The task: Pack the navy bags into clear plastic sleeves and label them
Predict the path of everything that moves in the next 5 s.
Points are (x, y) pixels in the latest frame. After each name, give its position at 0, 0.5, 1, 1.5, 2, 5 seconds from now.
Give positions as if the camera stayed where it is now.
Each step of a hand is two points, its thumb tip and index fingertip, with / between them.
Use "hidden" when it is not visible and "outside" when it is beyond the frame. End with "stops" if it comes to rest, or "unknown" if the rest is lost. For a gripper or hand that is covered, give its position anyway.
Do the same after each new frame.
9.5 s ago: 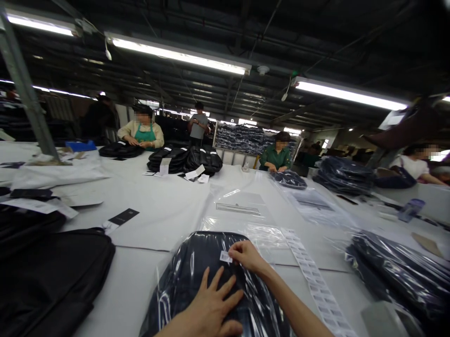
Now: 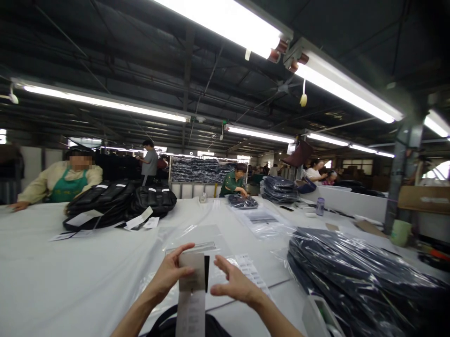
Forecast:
dark backpack with hang tags: (184, 328) (184, 328) (184, 328) outside (190, 320) (176, 302)
clear plastic sleeve: (190, 248) (190, 248) (190, 248) (190, 248) (190, 248) (184, 261)
left hand: (194, 270)/(194, 246) (181, 266)/(187, 272) (175, 286)/(184, 322) (167, 330)/(175, 310) (164, 323)/(170, 310) (165, 303)/(168, 292)
right hand: (212, 297)/(214, 261) (205, 276)/(203, 272) (195, 300)/(189, 297) (179, 299)/(176, 289) (174, 303)/(172, 305) (217, 291)/(217, 302)

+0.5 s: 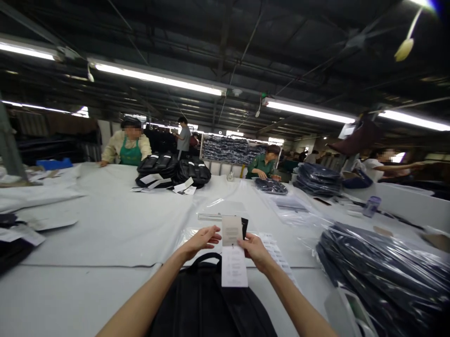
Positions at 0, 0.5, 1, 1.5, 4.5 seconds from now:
dark backpack with hang tags: (207, 304) (207, 304) (219, 278) (221, 264) (213, 249)
left hand: (218, 225)/(221, 231) (213, 237)/(219, 264) (205, 265)/(210, 254) (201, 260)/(205, 254) (200, 248)/(202, 241)
right hand: (238, 238)/(234, 234) (229, 252)/(224, 249) (213, 248)/(210, 241) (208, 250)/(207, 251) (243, 252)/(242, 260)

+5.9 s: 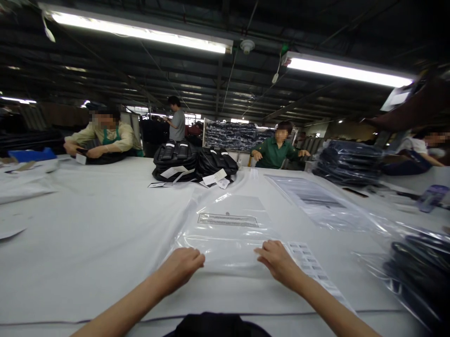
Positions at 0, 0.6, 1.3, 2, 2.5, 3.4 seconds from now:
clear plastic sleeve: (226, 239) (228, 239) (231, 252) (226, 225) (227, 215) (213, 250)
left hand: (201, 267)/(200, 273) (206, 260)/(212, 238) (224, 246)/(216, 215) (166, 229)/(163, 228) (176, 251)/(165, 258) (147, 214)/(137, 233)
right hand: (262, 258)/(258, 260) (261, 262)/(267, 271) (265, 222)/(267, 227) (287, 255)/(290, 251) (288, 229)/(289, 225) (285, 290)/(292, 298)

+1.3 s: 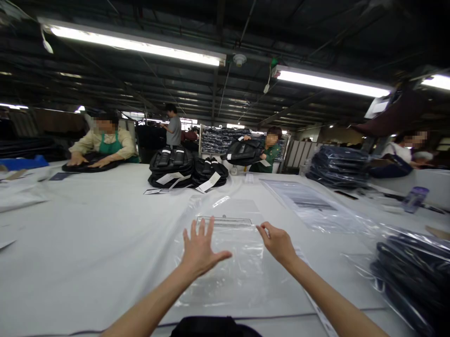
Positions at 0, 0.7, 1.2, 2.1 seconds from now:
clear plastic sleeve: (225, 257) (220, 232) (221, 222) (208, 256)
left hand: (219, 252)/(211, 222) (162, 237)/(159, 236) (171, 258)/(161, 265) (143, 222)/(134, 241)
right hand: (258, 228)/(260, 232) (279, 259)/(282, 256) (278, 234)/(279, 230) (276, 294)/(283, 301)

